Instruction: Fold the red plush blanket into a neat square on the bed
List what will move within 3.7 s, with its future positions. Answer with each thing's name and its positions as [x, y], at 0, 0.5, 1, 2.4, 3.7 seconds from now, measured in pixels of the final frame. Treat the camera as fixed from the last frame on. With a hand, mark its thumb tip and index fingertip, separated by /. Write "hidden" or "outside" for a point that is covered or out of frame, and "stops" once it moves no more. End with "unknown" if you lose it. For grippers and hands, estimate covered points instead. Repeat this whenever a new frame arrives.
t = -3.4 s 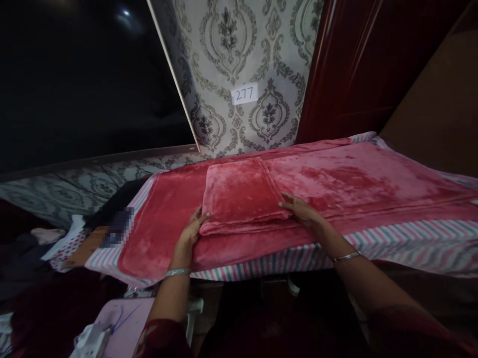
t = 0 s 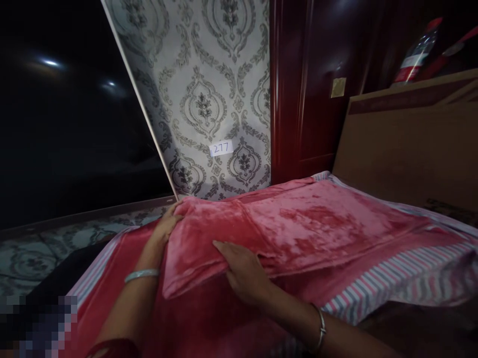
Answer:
red plush blanket: [273, 231] [245, 267] [255, 263] [238, 249] [250, 244]
right hand: [230, 273]/[211, 246] outside/[151, 353] [221, 304]/[216, 273] [248, 300]/[235, 290] [343, 213]/[344, 209]

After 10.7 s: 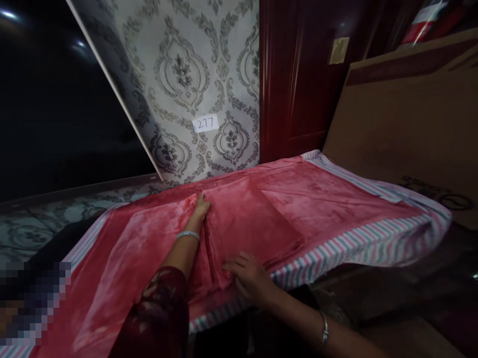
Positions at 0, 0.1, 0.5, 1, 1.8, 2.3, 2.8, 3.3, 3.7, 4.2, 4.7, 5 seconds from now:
right hand: [237, 276]/[221, 273] [237, 277]/[221, 273] [256, 250]/[248, 236] [272, 243]/[267, 227] [241, 193]/[240, 184] [239, 198]/[240, 191] [240, 198]/[241, 191] [240, 198]/[241, 191] [241, 199]/[242, 191] [208, 205]/[202, 198] [167, 217]/[163, 210] [160, 217]/[158, 212]

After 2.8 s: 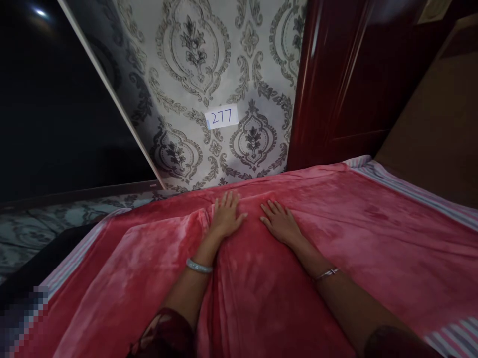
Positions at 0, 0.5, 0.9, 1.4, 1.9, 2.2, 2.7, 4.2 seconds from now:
red plush blanket: [217, 278] [217, 286] [218, 290] [218, 293] [213, 299] [211, 294] [186, 309] [206, 305]
left hand: [241, 215]/[236, 198] [246, 221]/[235, 208] [182, 260]/[183, 241] [92, 329]/[96, 302] outside outside outside outside/[125, 334]
right hand: [261, 217]/[262, 206] [262, 217]/[262, 206] [263, 219]/[263, 207] [219, 227]/[211, 215] [167, 235]/[163, 224] [159, 234]/[158, 225] [149, 240]/[157, 239] [152, 256]/[155, 238]

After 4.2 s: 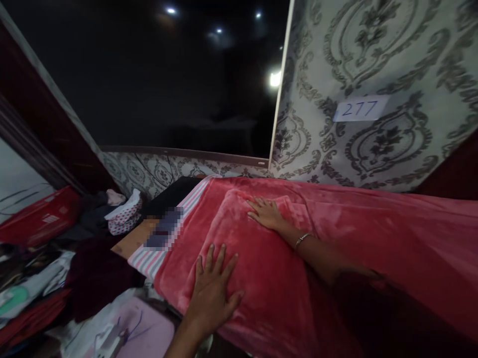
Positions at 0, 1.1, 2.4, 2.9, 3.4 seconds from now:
left hand: [236, 291]/[237, 257] [251, 209]/[250, 199] unknown
right hand: [246, 213]/[246, 201] [287, 202]/[285, 191] [289, 201]/[286, 192] [271, 215]/[275, 202] [283, 264]/[279, 234]

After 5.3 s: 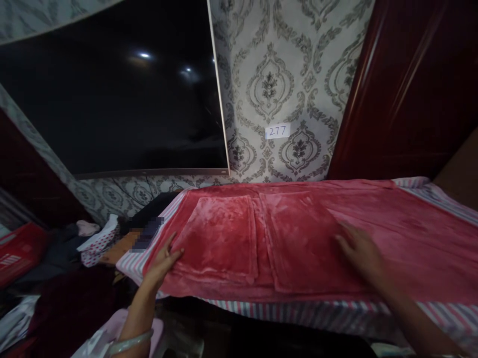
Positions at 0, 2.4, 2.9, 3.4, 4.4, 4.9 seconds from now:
red plush blanket: [261, 239] [301, 233] [301, 234] [304, 235] [294, 182] [286, 222]
left hand: [184, 245]/[179, 231] [298, 186]/[296, 183] [305, 189]/[304, 189] unknown
right hand: [332, 235]/[328, 223] [358, 246]/[349, 233] [359, 263]/[355, 249] [355, 259]/[355, 247] [377, 163]/[369, 141] [375, 246]/[352, 227]

